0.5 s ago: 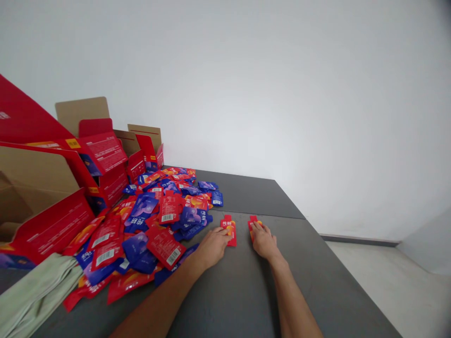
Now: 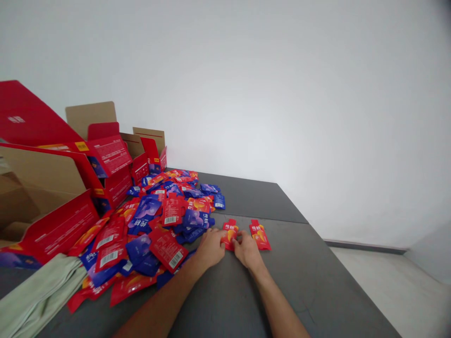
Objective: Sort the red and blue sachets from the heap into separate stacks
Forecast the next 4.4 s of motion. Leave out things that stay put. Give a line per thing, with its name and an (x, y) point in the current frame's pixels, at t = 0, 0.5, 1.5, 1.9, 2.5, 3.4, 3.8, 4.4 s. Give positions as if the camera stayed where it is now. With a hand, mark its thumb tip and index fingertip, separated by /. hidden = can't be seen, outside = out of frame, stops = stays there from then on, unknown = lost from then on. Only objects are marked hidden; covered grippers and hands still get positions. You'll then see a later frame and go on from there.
red sachet: (259, 236) (259, 236) (259, 236) (259, 236) (259, 236) (250, 230) (247, 231) (248, 234)
red sachet: (230, 235) (231, 227) (229, 222) (231, 224) (254, 230) (243, 230) (238, 231) (239, 232)
left hand: (223, 243)/(230, 236) (228, 238)/(227, 222) (230, 234)/(231, 228) (232, 240)/(235, 235) (256, 245)/(259, 237) (240, 243)/(242, 239) (239, 243)/(241, 236) (178, 213)/(175, 204)
right hand: (234, 239)/(235, 235) (236, 232)/(240, 221) (238, 226)/(243, 218) (239, 230)/(237, 226) (266, 242)/(259, 235) (252, 245)/(243, 237) (249, 246)/(243, 236) (221, 235)/(213, 229)

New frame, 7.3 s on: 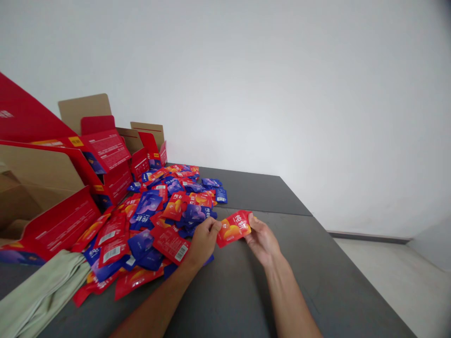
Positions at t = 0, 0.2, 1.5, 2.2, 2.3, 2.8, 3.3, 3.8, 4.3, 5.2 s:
red sachet: (175, 206) (175, 206) (175, 206) (175, 206) (175, 206) (175, 206) (174, 203) (170, 208) (218, 227) (201, 238)
left hand: (220, 222)/(218, 231) (219, 219)/(220, 228) (234, 236)/(237, 224) (238, 238)/(240, 229) (238, 238)/(240, 229) (201, 214)/(203, 207) (171, 207)/(167, 195) (166, 203)/(167, 203) (218, 226)/(215, 225) (202, 210)/(198, 224)
right hand: (250, 215)/(244, 221) (252, 213)/(246, 217) (249, 240)/(246, 223) (252, 238)/(246, 225) (252, 238)/(246, 225) (228, 228)/(224, 219) (222, 230)/(216, 225) (221, 229)/(215, 225) (224, 222)/(222, 224) (206, 239)/(206, 242)

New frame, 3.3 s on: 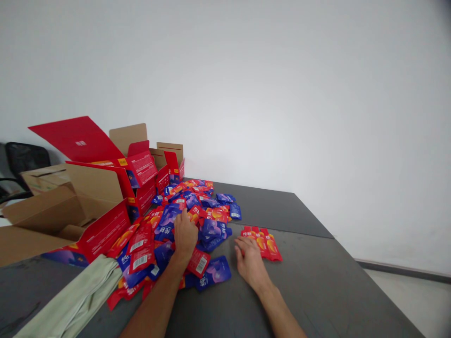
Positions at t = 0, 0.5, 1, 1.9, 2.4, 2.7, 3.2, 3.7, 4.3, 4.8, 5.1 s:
red sachet: (194, 217) (192, 222) (236, 243) (220, 253) (245, 238) (242, 238) (242, 239) (242, 238) (246, 239) (258, 243) (266, 245)
left hand: (191, 220)/(188, 209) (188, 216)/(189, 216) (236, 242)/(232, 240) (220, 225)/(217, 239) (240, 252)/(243, 239) (236, 251)/(242, 242) (236, 253)/(241, 246) (237, 251)/(243, 249) (241, 251)/(245, 250) (251, 256)/(257, 253) (259, 257)/(264, 254)
right hand: (239, 247)/(232, 241) (239, 246)/(232, 241) (242, 238)/(239, 240) (225, 254)/(225, 258) (247, 242)/(249, 234) (249, 253)/(246, 238) (251, 259)/(245, 244) (252, 255)/(246, 244) (257, 256)/(251, 245) (271, 264)/(262, 249) (277, 267)/(268, 249)

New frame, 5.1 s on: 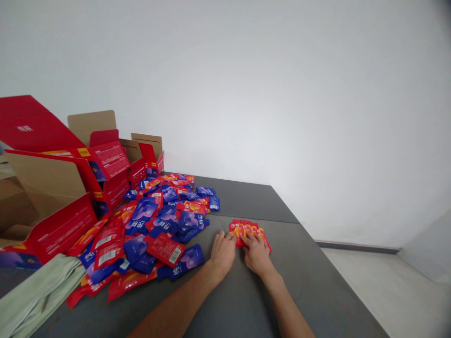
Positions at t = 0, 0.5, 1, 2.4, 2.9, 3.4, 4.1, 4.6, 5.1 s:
red sachet: (195, 207) (195, 207) (195, 207) (194, 230) (197, 238) (200, 237) (225, 230) stops
left hand: (232, 243)/(237, 240) (232, 244)/(238, 239) (220, 230)/(224, 228) (190, 207)/(192, 212) (195, 209)/(193, 220) (199, 212)/(199, 221) (221, 238)/(225, 231) (225, 241)/(229, 236) (221, 243)/(219, 233)
right hand: (248, 250)/(241, 235) (264, 259)/(255, 235) (242, 246)/(236, 224) (198, 230)/(195, 230) (198, 236)/(198, 242) (204, 234)/(201, 240) (230, 244)/(228, 232) (234, 245)/(228, 239) (234, 245)/(228, 241)

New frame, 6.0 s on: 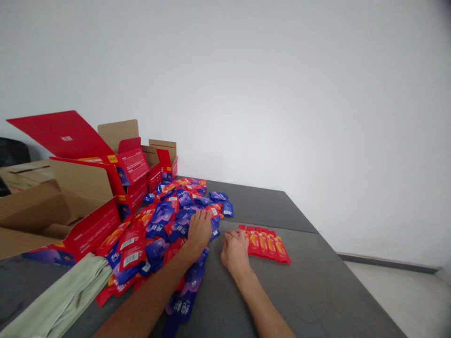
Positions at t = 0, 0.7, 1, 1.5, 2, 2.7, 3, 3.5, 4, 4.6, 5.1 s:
red sachet: (209, 213) (216, 220) (219, 235) (212, 240) (216, 251) (223, 239) (222, 233) (223, 230) (231, 235) stops
left hand: (209, 223)/(211, 217) (207, 220)/(210, 221) (214, 229)/(216, 235) (212, 221)/(208, 232) (219, 226)/(217, 238) (228, 238)/(228, 245) (227, 239)/(226, 238) (227, 247)/(224, 233) (234, 248)/(234, 237) (233, 248)/(236, 241) (233, 248)/(234, 243)
right hand: (228, 243)/(222, 240) (226, 238)/(227, 224) (229, 236)/(225, 232) (223, 240)/(223, 245) (227, 235)/(225, 241) (234, 232)/(232, 243) (226, 237)/(227, 243) (246, 235)/(245, 231) (246, 257)/(243, 239) (246, 254)/(245, 241) (240, 252)/(242, 241)

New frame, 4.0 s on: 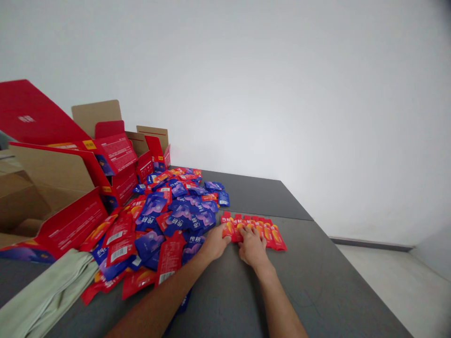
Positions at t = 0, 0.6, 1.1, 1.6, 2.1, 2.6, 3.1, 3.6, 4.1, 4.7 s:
red sachet: (170, 258) (170, 258) (170, 258) (159, 265) (173, 261) (204, 234) (215, 228) (214, 233) (219, 231) (212, 216)
left hand: (230, 238)/(231, 227) (230, 237)/(232, 230) (229, 238)/(231, 233) (194, 238)/(194, 230) (188, 234)/(194, 225) (202, 217)/(204, 208) (213, 222)/(213, 226) (216, 226)/(214, 231) (217, 225)/(219, 241) (220, 227)/(222, 228)
right hand: (243, 246)/(239, 229) (242, 243)/(242, 230) (236, 241)/(239, 231) (211, 242)/(205, 237) (207, 241)/(198, 242) (215, 229)/(218, 218) (225, 224)/(223, 234) (227, 223)/(223, 230) (230, 222)/(230, 231) (222, 227)/(222, 234)

